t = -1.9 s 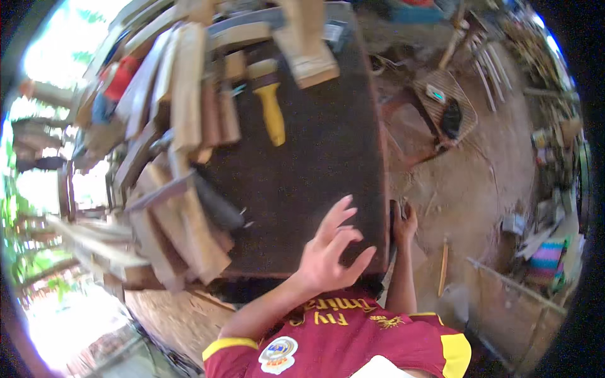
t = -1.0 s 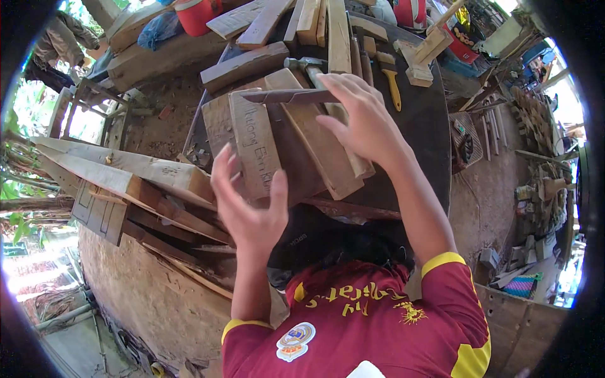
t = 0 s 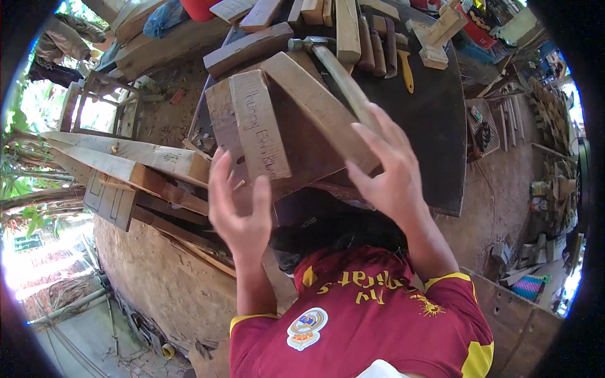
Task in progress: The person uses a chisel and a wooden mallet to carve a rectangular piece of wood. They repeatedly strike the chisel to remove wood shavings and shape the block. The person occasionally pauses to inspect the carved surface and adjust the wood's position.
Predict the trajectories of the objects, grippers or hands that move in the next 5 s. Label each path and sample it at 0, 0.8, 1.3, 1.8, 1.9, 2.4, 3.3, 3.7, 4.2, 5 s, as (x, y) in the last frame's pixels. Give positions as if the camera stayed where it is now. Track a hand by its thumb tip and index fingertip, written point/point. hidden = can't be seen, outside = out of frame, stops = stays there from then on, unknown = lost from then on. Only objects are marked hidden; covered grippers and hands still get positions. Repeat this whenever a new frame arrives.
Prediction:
wood block with handwriting: (260, 126) (260, 126) (244, 122) (253, 177) (245, 188) (407, 197) (383, 202) stops
long wooden mallet block: (320, 109) (320, 109) (315, 114) (336, 120) (351, 169) (471, 135) (419, 121) stops
yellow-handled paintbrush: (405, 64) (405, 64) (405, 64) (405, 64) (405, 64) (405, 64) (411, 59) (443, 21) (278, 102) (175, 90)
left hand: (260, 178)/(224, 154) (197, 210)/(192, 205) (273, 138)/(223, 109) (261, 205)/(208, 163) (249, 224)/(196, 180) (380, 244)/(396, 190) (321, 232)/(307, 207) (234, 212)/(212, 199) (256, 218)/(238, 202) (253, 223)/(236, 209)
right hand: (357, 160)/(358, 123) (363, 158)/(395, 119) (351, 139)/(371, 103) (355, 175)/(402, 122) (388, 204)/(414, 146) (483, 189)/(492, 189) (409, 70)/(423, 76) (458, 30)/(462, 26) (242, 74)/(255, 65) (163, 70)/(187, 74)

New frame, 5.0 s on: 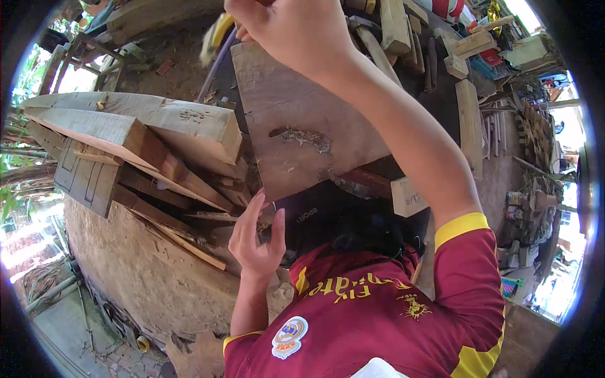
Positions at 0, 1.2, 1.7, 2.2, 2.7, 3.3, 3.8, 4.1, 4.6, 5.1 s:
yellow-handled paintbrush: (219, 30) (281, 43) (267, 34) (314, 28) (223, 53) (207, 65) (203, 59) (224, 48) (463, 136) (394, 141)
left hand: (277, 211)/(259, 194) (281, 210)/(257, 190) (282, 210)/(255, 189) (275, 206)/(270, 206) (273, 209)/(269, 210) (267, 214)/(263, 217) (276, 209)/(272, 208) (277, 210)/(274, 206) (253, 185)/(273, 197) (247, 197)/(264, 193)
right hand: outside/(252, 11) (267, 29)/(298, 45) (259, 28)/(295, 42) outside/(356, 35) (172, 14)/(231, 33) (148, 50)/(195, 39) (172, 50)/(195, 44) (208, 45)/(227, 47) (511, 168)/(492, 156) (434, 174)/(440, 154)

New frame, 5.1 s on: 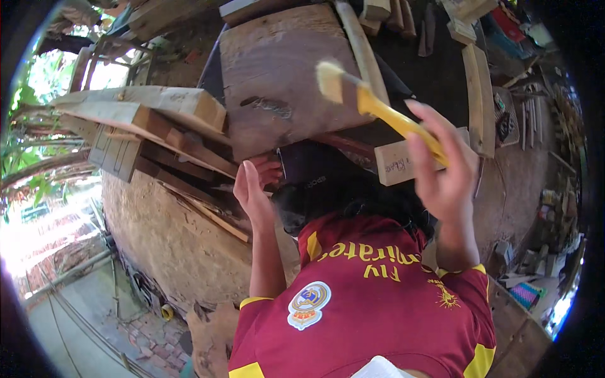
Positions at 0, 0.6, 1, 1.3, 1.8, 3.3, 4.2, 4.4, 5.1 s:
yellow-handled paintbrush: (376, 107) (252, 175) (457, 92) (448, 86) stops
left hand: (242, 163)/(261, 161) (172, 293)/(195, 242) (353, 199)/(351, 198) (378, 210)/(378, 188) (396, 206)/(389, 192) (318, 183)/(319, 175) (291, 161)/(295, 168) (294, 171)/(298, 178) (262, 175)/(261, 182)
right hand: (410, 138)/(417, 116) (289, 196)/(273, 180) (466, 127)/(474, 110) (480, 174)/(479, 169) (397, 235)/(405, 230) (367, 220)/(365, 204) (408, 149)/(420, 136) (407, 150)/(420, 137) (417, 180)/(424, 131)

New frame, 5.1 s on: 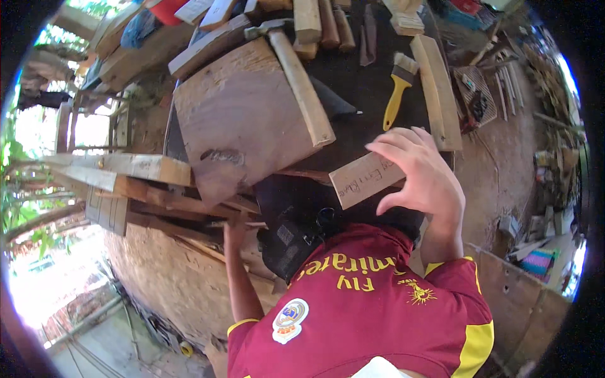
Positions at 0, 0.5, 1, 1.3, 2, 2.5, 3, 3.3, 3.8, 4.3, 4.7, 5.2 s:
wood block with handwriting: (376, 174) (276, 193) (221, 172) (218, 152) (237, 143) stops
yellow-handled paintbrush: (399, 87) (399, 87) (399, 87) (399, 87) (399, 87) (388, 88) stops
claw hammer with wooden handle: (301, 83) (301, 83) (301, 83) (301, 83) (301, 83) (301, 83) (290, 73) (302, 64) (409, 90) (406, 93) stops
wooden-handled chisel: (343, 26) (343, 26) (343, 26) (343, 26) (343, 26) (343, 26) (343, 26) (343, 26) (343, 26) (343, 26) (343, 26) (334, 15)
left hand: (244, 210)/(246, 216) (201, 218)/(212, 218) (219, 205)/(205, 196) (220, 206)/(209, 196) (225, 199)/(195, 199) (284, 179)/(269, 170) (317, 199)/(310, 189) (312, 193)/(304, 184) (315, 176)/(308, 166) (328, 169)/(323, 156) (350, 78)/(348, 59) (330, 35)/(338, 25)
right hand: (381, 194)/(377, 144) (307, 207)/(295, 162) (268, 189)/(244, 144) (262, 159)/(241, 108) (369, 99)/(389, 85) (389, 111)/(402, 97) (290, 96)/(300, 95) (305, 82)/(296, 88) (430, 178)/(399, 140) (403, 125)/(394, 114) (396, 141)/(408, 122) (408, 182)/(418, 162)

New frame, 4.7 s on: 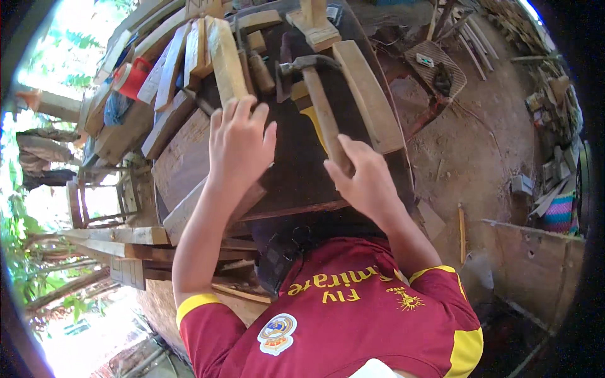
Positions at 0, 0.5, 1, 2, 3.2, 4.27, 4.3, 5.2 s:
long wooden mallet block: (370, 94) (370, 94) (370, 94) (370, 94) (369, 79) (478, 145) (484, 148) (449, 139)
wooden-handled chisel: (259, 66) (258, 58) (74, 83) (266, 205) (289, 201) (285, 188) (285, 186) (284, 177)
left hand: (270, 124)/(263, 107) (261, 79)/(265, 66) (112, 56)/(104, 53) (341, 233)/(346, 204) (329, 201)/(323, 187) (328, 191)/(315, 174) (327, 188)/(314, 172) (322, 173)/(308, 160)
right hand: (333, 162)/(343, 138) (353, 199)/(356, 178) (369, 186)/(369, 178) (276, 209)/(273, 182) (375, 115)/(398, 90) (444, 167)/(478, 140) (450, 164)/(484, 140) (405, 174)/(441, 141)

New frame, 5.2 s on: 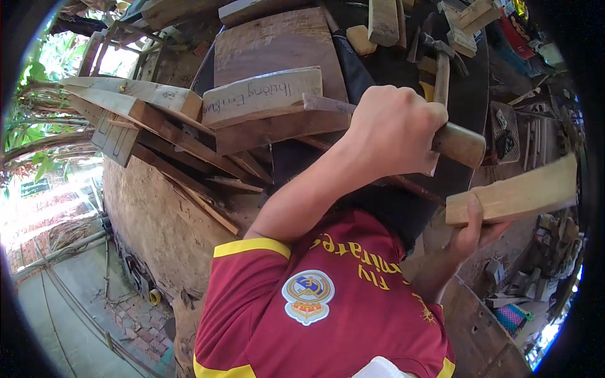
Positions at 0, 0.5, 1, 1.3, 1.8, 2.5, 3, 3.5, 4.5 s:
long wooden mallet block: (513, 194) (492, 155) (501, 153) (488, 139) (512, 181) (509, 182) (483, 143) (501, 155) (488, 144)
wooden-handled chisel: (397, 126) (394, 123) (390, 120) (391, 114) (390, 111) (386, 114) (384, 114) (379, 113) (375, 112)
left hand: (425, 147)/(422, 127) (423, 141)/(417, 125) (421, 136)/(417, 120) (420, 131)/(418, 114) (423, 132)/(420, 115) (415, 136)/(412, 120) (415, 137)/(413, 119) (413, 132)/(409, 115) (406, 127)/(402, 110)
right hand: (468, 194)/(500, 190) (454, 188)/(490, 179) (459, 182)/(495, 170) (455, 178)/(486, 161) (479, 176)/(503, 177) (474, 176)/(505, 176) (457, 180)/(496, 171) (460, 181)/(499, 174) (448, 183)/(483, 170)

